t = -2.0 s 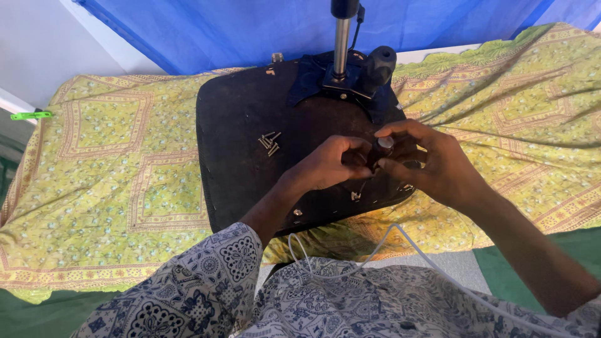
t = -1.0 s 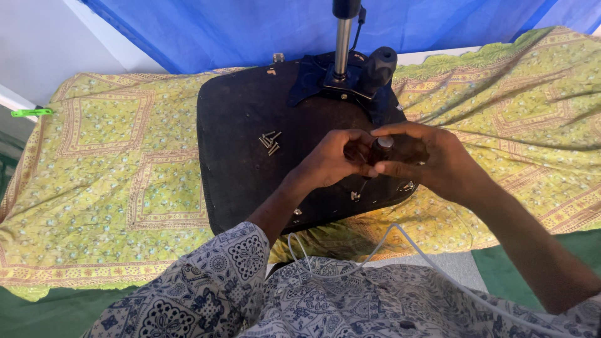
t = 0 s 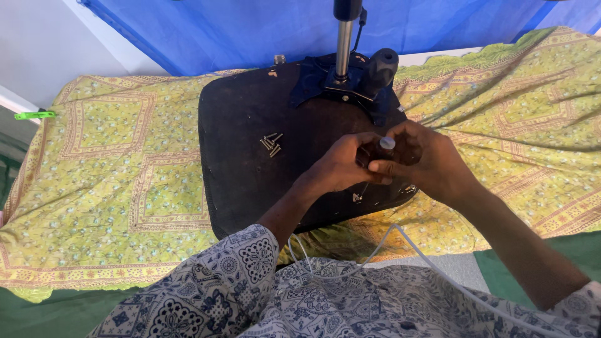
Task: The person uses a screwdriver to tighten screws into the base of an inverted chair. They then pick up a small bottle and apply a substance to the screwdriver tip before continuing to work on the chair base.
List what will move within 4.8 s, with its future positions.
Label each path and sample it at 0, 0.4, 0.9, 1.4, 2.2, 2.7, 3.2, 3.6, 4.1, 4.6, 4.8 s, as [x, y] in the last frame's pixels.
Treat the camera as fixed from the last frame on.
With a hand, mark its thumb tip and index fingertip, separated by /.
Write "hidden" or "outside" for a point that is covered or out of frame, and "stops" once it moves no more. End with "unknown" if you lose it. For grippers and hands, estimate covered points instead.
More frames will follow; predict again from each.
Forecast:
right hand: [378, 169]/[391, 148] [387, 163]/[386, 137] [384, 168]/[374, 142] [378, 173]/[369, 138] [379, 170]/[370, 146] [383, 169]/[371, 142] [383, 175]/[374, 140] [380, 173]/[385, 146] [380, 173]/[386, 145] [385, 167]/[386, 139] [379, 172]/[393, 142]

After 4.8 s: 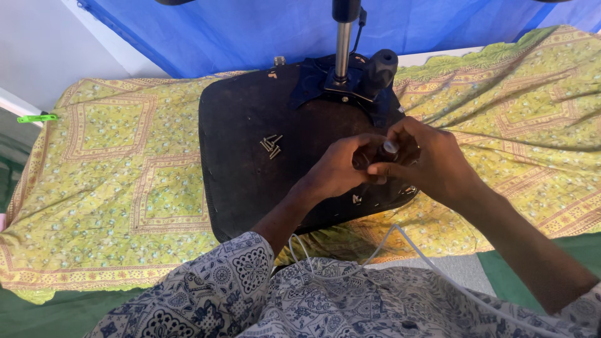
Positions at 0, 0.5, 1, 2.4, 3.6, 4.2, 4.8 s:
left hand: [385, 183]/[388, 146] [382, 187]/[380, 152] [379, 182]/[377, 154] [382, 186]/[375, 163] [377, 180]/[378, 160] [373, 183]/[376, 163] [373, 179]/[384, 155]
right hand: [377, 174]/[391, 144] [376, 174]/[382, 145] [380, 168]/[378, 141] [374, 176]/[385, 154] [374, 170]/[391, 143] [367, 176]/[372, 148] [380, 173]/[370, 144]

